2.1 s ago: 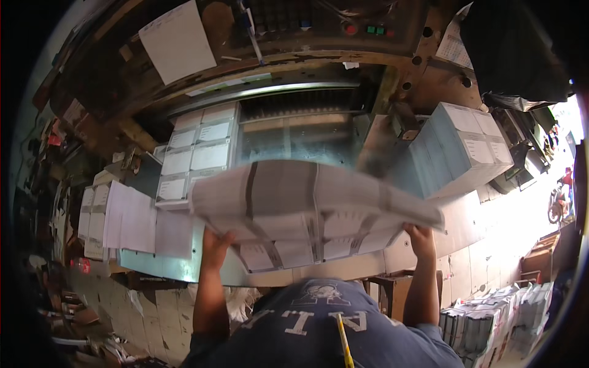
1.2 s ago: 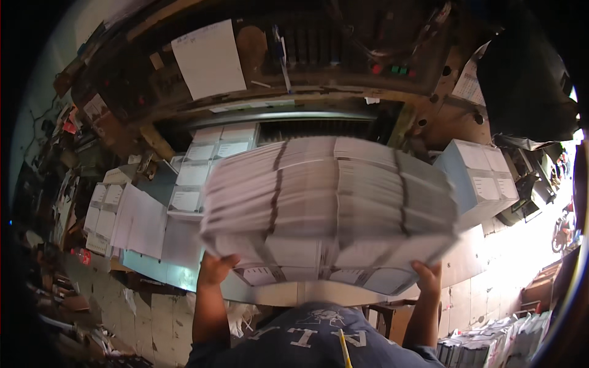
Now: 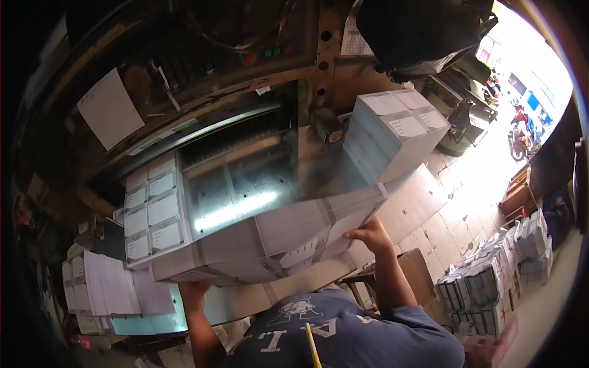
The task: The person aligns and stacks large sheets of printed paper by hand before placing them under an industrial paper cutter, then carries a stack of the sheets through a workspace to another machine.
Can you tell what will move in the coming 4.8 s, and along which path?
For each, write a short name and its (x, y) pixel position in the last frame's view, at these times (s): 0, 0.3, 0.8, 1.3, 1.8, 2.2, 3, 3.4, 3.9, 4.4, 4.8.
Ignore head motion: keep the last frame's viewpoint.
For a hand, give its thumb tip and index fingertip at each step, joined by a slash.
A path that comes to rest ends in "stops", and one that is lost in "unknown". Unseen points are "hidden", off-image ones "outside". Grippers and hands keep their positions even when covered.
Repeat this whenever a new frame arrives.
stack of printed paper sheets: (278, 247) (278, 246) (280, 244) (272, 236) (277, 247) (274, 246) (286, 241) (294, 248) (290, 248) (268, 234) (264, 223)
left hand: (207, 280)/(192, 261) (211, 279)/(195, 260) (211, 286)/(193, 261) (213, 266)/(200, 249) (219, 270)/(205, 252) (218, 273)/(205, 256) (231, 254)/(231, 249) (244, 256)/(242, 260) (241, 255)/(238, 252) (230, 194)/(210, 177) (223, 221)/(230, 225)
right hand: (346, 233)/(346, 213) (356, 228)/(356, 202) (374, 194)/(377, 179) (345, 218)/(348, 195) (363, 225)/(363, 202) (361, 227)/(362, 204) (346, 216)/(351, 208) (250, 260)/(248, 238) (333, 204)/(346, 177) (279, 198)/(276, 188) (290, 194)/(290, 180)

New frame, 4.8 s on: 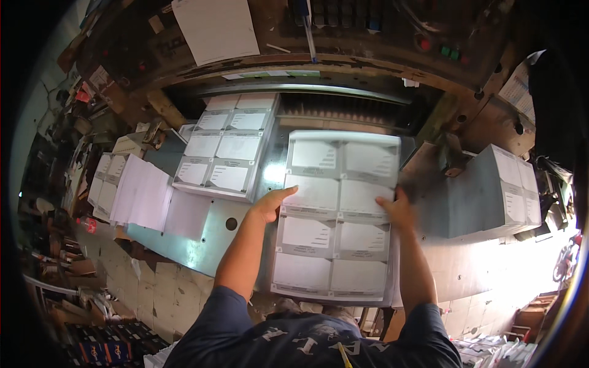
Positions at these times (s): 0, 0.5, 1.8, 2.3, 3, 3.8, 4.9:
stack of printed paper sheets: (337, 213) (339, 217) (341, 237) (340, 230) (344, 219) (366, 221) (359, 255)
left hand: (298, 191)/(301, 195) (305, 205)/(296, 192) (252, 271)/(252, 242) (273, 248)/(266, 218) (280, 253)/(273, 222) (291, 249)/(288, 223) (335, 232)/(333, 228)
right hand: (378, 199)/(385, 185) (373, 197)/(379, 186) (409, 281)/(413, 259) (394, 258)/(409, 231) (386, 259)/(399, 240) (397, 263)/(413, 237) (386, 283)/(388, 277)

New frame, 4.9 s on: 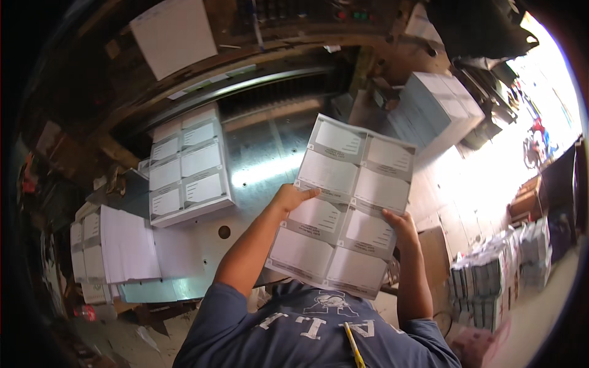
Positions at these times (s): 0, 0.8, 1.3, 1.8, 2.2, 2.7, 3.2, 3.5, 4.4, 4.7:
stack of printed paper sheets: (350, 202) (350, 215) (351, 229) (335, 246) (339, 220) (322, 209) (309, 232) (301, 257) (299, 218) (225, 185)
left hand: (321, 192)/(316, 193) (345, 300)/(349, 294) (340, 264)/(339, 262) (299, 275)/(299, 266) (293, 220)/(292, 219) (295, 293)/(301, 289) (295, 283)/(298, 277) (280, 309)/(281, 302) (276, 287)/(271, 272) (206, 256)/(197, 238)
right hand: (385, 213)/(383, 210) (382, 229)/(377, 225) (383, 254)/(364, 249) (418, 249)/(394, 246) (388, 266)/(385, 252) (354, 263)/(360, 254) (338, 294)/(328, 281) (366, 270)/(338, 267) (351, 193)/(352, 179) (280, 147)/(281, 135)

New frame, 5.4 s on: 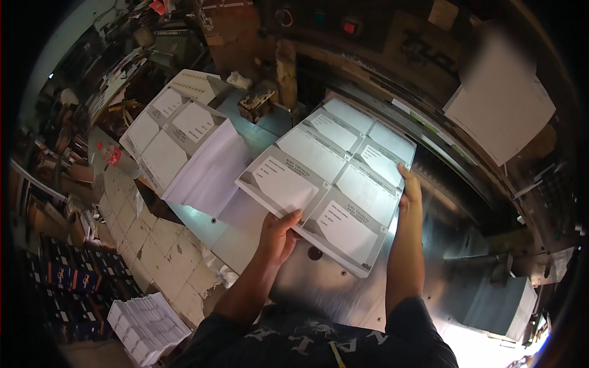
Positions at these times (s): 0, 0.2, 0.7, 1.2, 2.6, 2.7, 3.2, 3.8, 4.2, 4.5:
stack of printed paper sheets: (342, 170) (343, 162) (339, 156) (336, 160) (343, 162) (336, 163) (332, 171) (325, 171) stops
left hand: (298, 212)/(298, 195) (308, 195)/(307, 181) (312, 170)/(312, 169) (293, 187)/(269, 190) (299, 180)/(275, 183) (298, 178)/(276, 181) (288, 189)/(276, 182) (299, 183)/(276, 181) (301, 187)/(277, 183) (302, 187)/(278, 184)
right hand: (397, 165)/(394, 160) (400, 152)/(395, 151) (396, 141)/(393, 141) (398, 138)/(395, 140) (419, 132)/(425, 137) (422, 159)/(420, 156) (402, 193)/(382, 171) (348, 222)/(379, 206) (351, 225)/(381, 208) (353, 225)/(381, 209)

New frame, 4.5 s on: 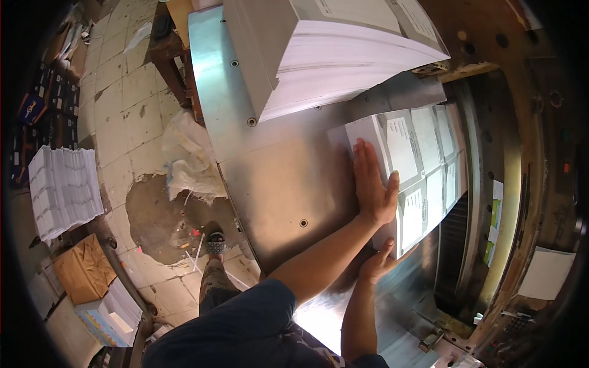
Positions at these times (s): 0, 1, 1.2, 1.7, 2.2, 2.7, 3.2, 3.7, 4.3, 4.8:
stack of printed paper sheets: (421, 175) (413, 174) (408, 174) (411, 169) (414, 162) (405, 161) (406, 158) (406, 158) (400, 159) (399, 159)
left hand: (395, 175)/(366, 144) (384, 176)/(361, 144) (379, 174)/(362, 144) (373, 171)/(365, 144) (366, 172)/(360, 145) (374, 171)/(362, 148) (379, 170)/(364, 147) (380, 170)/(363, 147) (371, 173)/(352, 149) (376, 172)/(351, 148)
right hand: (392, 240)/(415, 240) (438, 144)/(448, 132) (404, 145)/(417, 119) (374, 157)/(388, 119) (369, 142)/(395, 127) (393, 138)/(400, 125) (393, 137)/(400, 123) (392, 138)/(400, 123) (371, 148)/(396, 123) (371, 147)/(394, 122)

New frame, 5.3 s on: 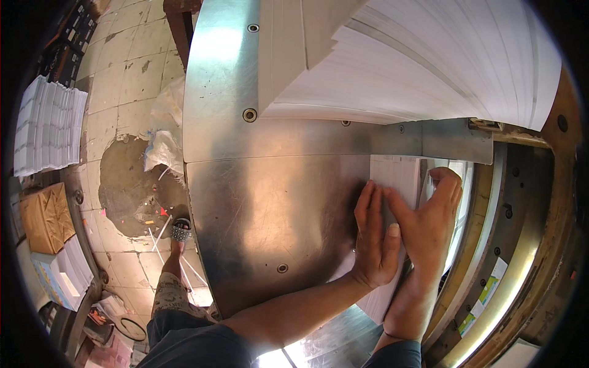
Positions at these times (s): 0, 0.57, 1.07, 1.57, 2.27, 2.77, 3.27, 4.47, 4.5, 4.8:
stack of printed paper sheets: (427, 221) (427, 220) (428, 220) (428, 221) (428, 222) (429, 222) (428, 222) (421, 233) stops

